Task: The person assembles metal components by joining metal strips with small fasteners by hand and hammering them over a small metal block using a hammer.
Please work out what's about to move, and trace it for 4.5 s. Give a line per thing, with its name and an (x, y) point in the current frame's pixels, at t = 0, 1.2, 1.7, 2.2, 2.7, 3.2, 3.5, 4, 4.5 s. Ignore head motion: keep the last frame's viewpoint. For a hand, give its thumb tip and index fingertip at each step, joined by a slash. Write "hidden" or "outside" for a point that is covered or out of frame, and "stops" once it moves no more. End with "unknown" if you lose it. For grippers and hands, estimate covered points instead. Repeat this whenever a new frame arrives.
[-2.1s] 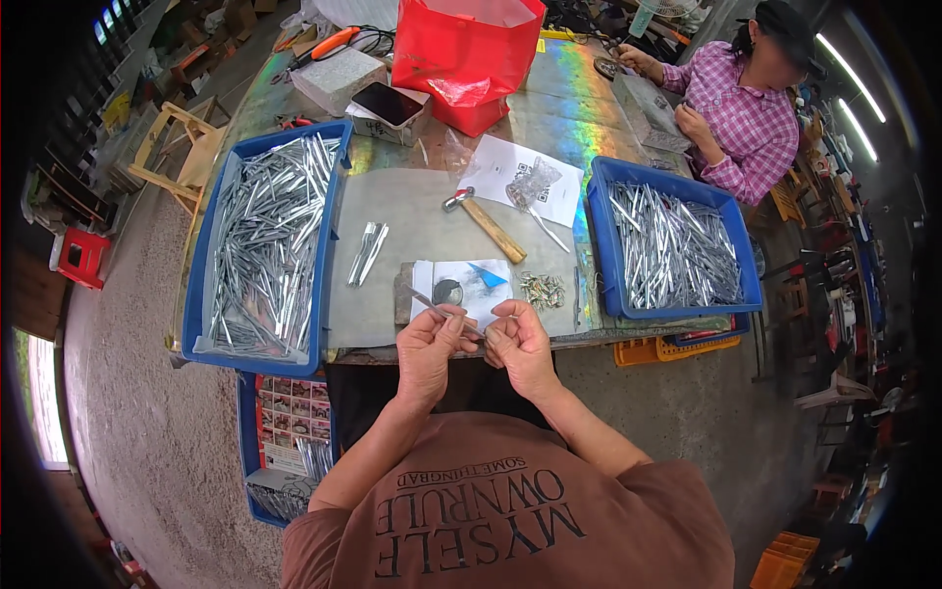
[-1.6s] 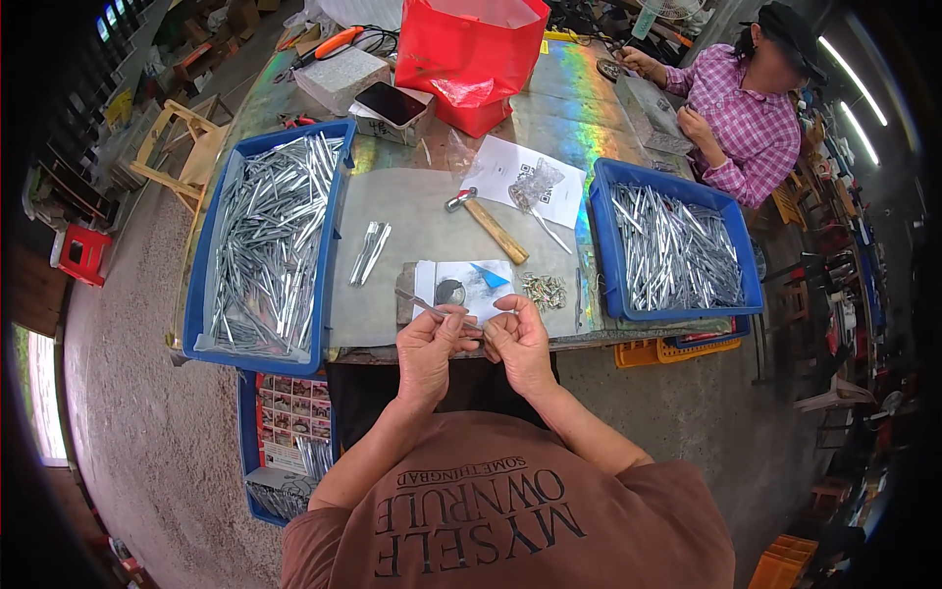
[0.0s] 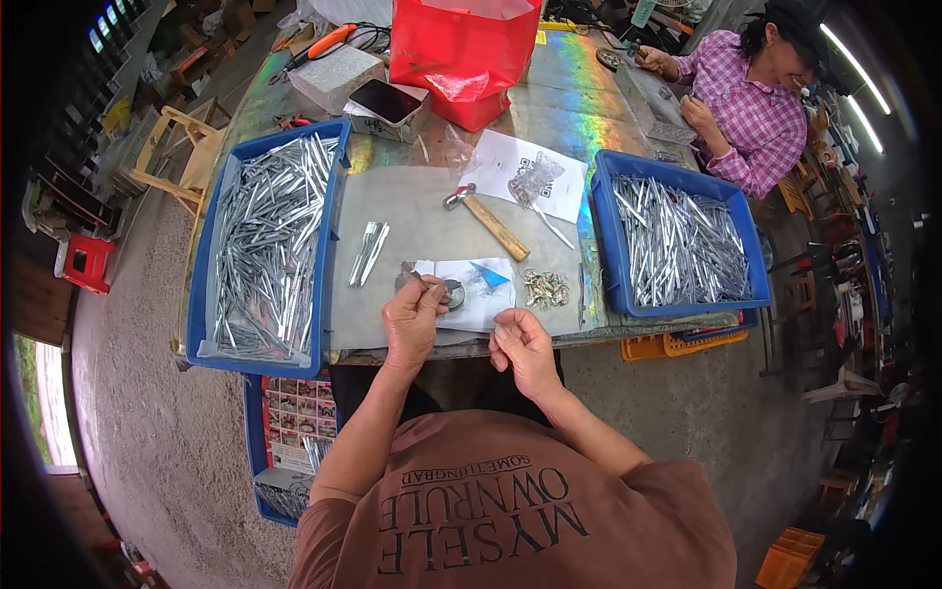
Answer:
wooden-handled ball-peen hammer: (489, 221) (489, 224) (501, 260) (529, 251) (537, 243) (585, 219) (495, 261) (491, 219) (490, 217)
thin silver metal strip assembly: (428, 290) (445, 297) (451, 298) (455, 293) (454, 296) (454, 295) (455, 294) (451, 284) (421, 277)
left hand: (439, 286)/(443, 285) (457, 297)/(454, 294) (461, 296)/(458, 290) (461, 296)/(460, 291) (463, 297)/(461, 294) (461, 297)/(460, 293) (462, 297)/(459, 294) (456, 297)/(456, 291) (440, 280)/(447, 284)
right hand: (500, 328)/(498, 320) (498, 238)/(504, 229) (546, 304)/(535, 251) (570, 313)/(554, 259) (581, 307)/(565, 243) (604, 300)/(605, 232) (560, 311)/(545, 253) (511, 242)/(497, 223) (523, 229)/(525, 222)

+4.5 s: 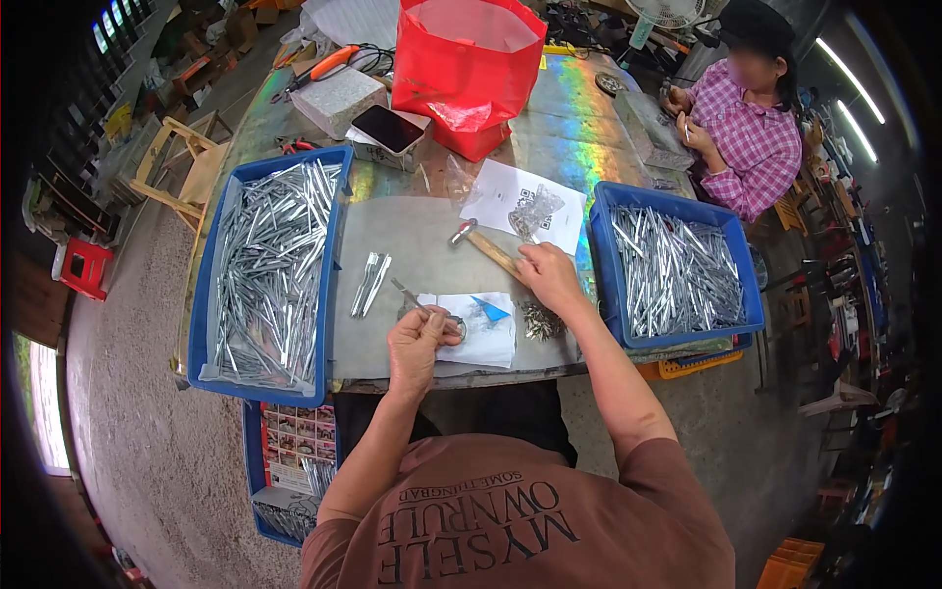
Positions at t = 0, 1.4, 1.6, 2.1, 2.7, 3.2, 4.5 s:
thin silver metal strip assembly: (424, 311) (437, 335) (453, 338) (495, 363) stops
thin silver metal strip assembly: hidden (584, 311) (573, 325) (517, 363) (509, 368) stops
left hand: (442, 314)/(449, 318) (451, 338)/(457, 339) (471, 352)/(478, 350) (505, 383)/(508, 357) stops
right hand: (522, 262)/(524, 254) (584, 328)/(588, 332) (568, 337)/(569, 339) (518, 369)/(512, 368) (513, 376)/(512, 371) (513, 377)/(512, 372) (516, 373)/(506, 364)

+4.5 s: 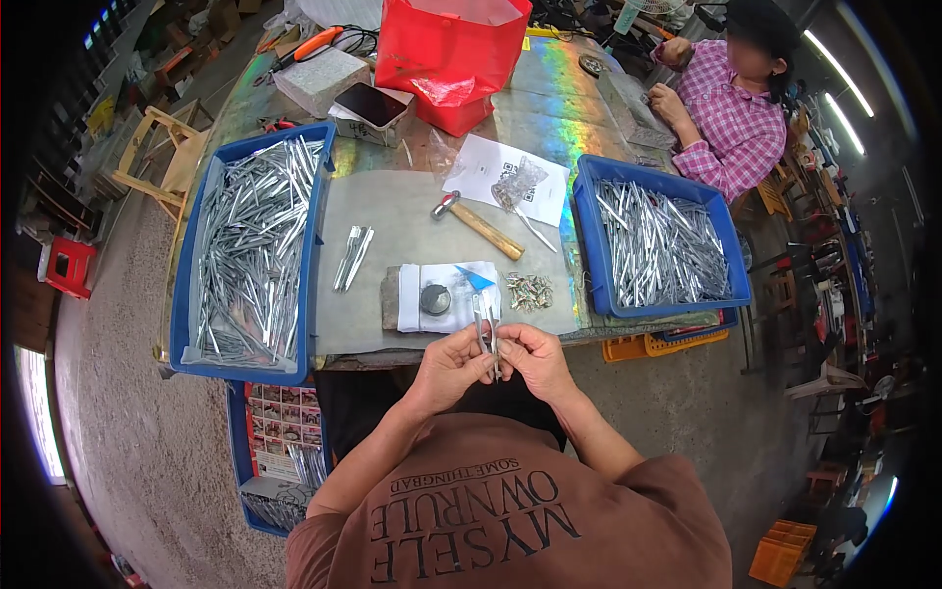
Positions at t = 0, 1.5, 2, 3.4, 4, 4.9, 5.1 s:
thin silver metal strip assembly: (481, 337) (474, 350) (463, 338) (471, 345) (461, 345) stops
thin silver metal strip assembly: (493, 340) (500, 361) (500, 329) (507, 330) (499, 323) (491, 318) (490, 317)
left hand: (494, 358)/(499, 324) (479, 349)/(484, 342) (479, 340)/(480, 344) (492, 350)/(500, 341) (484, 342)/(492, 319) (482, 335)/(487, 313) (482, 335)/(487, 312)
right hand: (502, 342)/(492, 334) (502, 343)/(487, 352) (514, 323)/(498, 335) (519, 312)/(517, 315) (508, 308)/(507, 315) (493, 323)/(496, 325) (493, 322)/(499, 324)

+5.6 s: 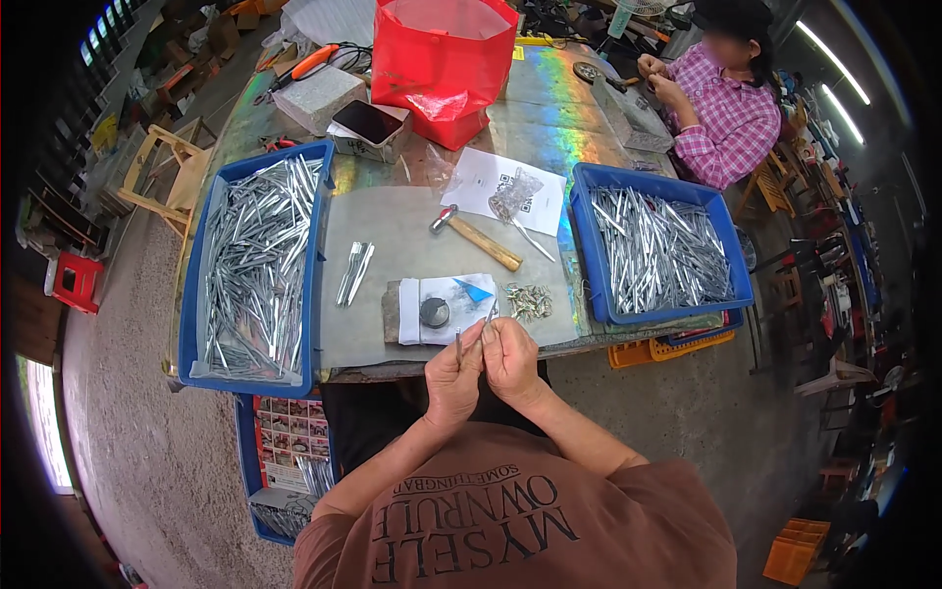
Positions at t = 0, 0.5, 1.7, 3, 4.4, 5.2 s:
thin silver metal strip assembly: (459, 355) (467, 354) (465, 352) (431, 341) (468, 355) (470, 355)
thin silver metal strip assembly: (487, 322) (489, 319) (505, 324) (487, 366) (479, 353) (479, 352)
left hand: (479, 345)/(481, 323) (481, 340)/(482, 320) (483, 348)/(486, 341) (443, 343)/(444, 324) (471, 359)/(477, 348) (473, 357)/(479, 350)
right hand: (488, 327)/(491, 330) (492, 324)/(492, 332) (513, 323)/(508, 334) (493, 358)/(496, 375) (483, 360)/(488, 361) (486, 355)/(483, 362)

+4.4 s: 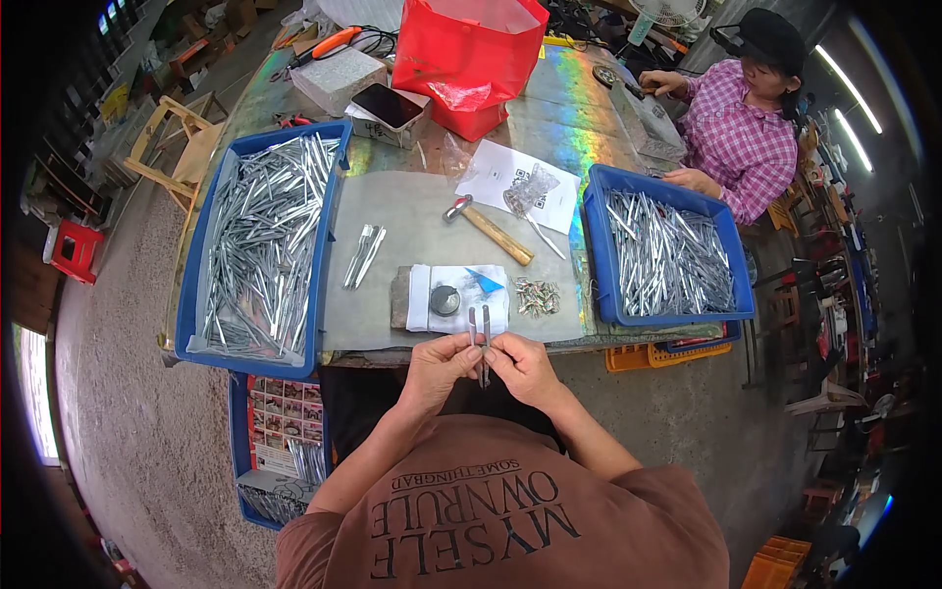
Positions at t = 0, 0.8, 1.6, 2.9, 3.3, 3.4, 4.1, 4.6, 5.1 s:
right hand: (489, 352)/(494, 354) (493, 347)/(489, 354) (494, 337)/(495, 343) (491, 332)/(490, 337) (488, 320)/(487, 328) stops

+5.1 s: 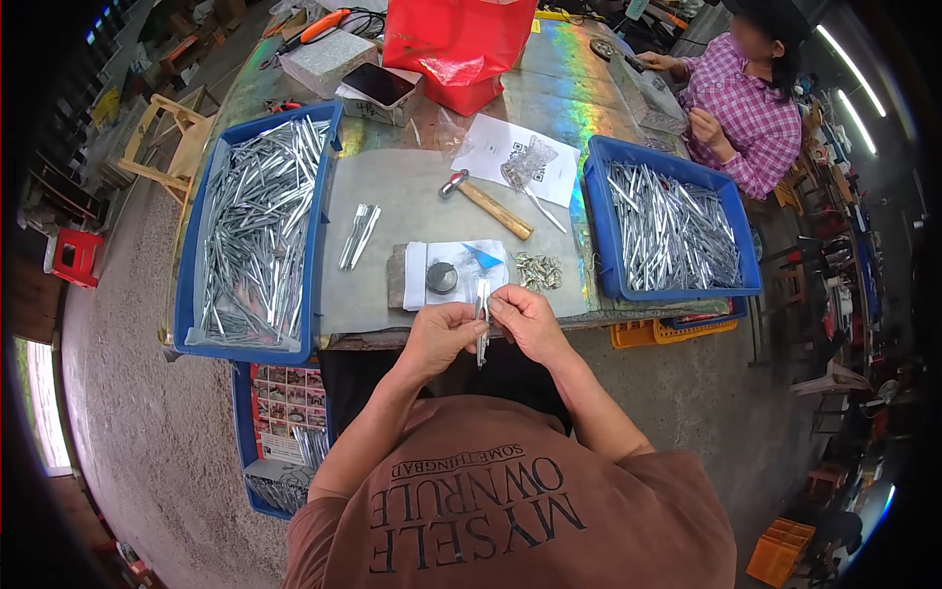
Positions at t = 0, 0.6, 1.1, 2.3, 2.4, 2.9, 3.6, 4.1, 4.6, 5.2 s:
thin silver metal strip assembly: (480, 322) (483, 340) (479, 325) (359, 231) (357, 232) (357, 229) (351, 236) stops
thin silver metal strip assembly: (486, 320) (492, 328) (490, 316) (569, 280) (568, 280) (575, 280) (565, 264) (576, 264) (574, 263) (576, 271)
left hand: (486, 323)/(490, 317) (490, 335)/(494, 334) (488, 329)/(490, 322) (366, 243)/(365, 237) (361, 241)/(360, 235) (346, 241)/(349, 236) (316, 266)/(314, 250) (278, 304)/(268, 298) (275, 300)/(274, 303) (367, 332)/(365, 323)
right hand: (494, 301)/(489, 312) (496, 293)/(496, 307) (496, 304)/(494, 311) (568, 262)/(566, 264) (571, 263)/(571, 265) (577, 269)/(579, 269) (571, 255)/(575, 255) (579, 270)/(581, 262) (571, 271)/(572, 265) (500, 298)/(498, 282)

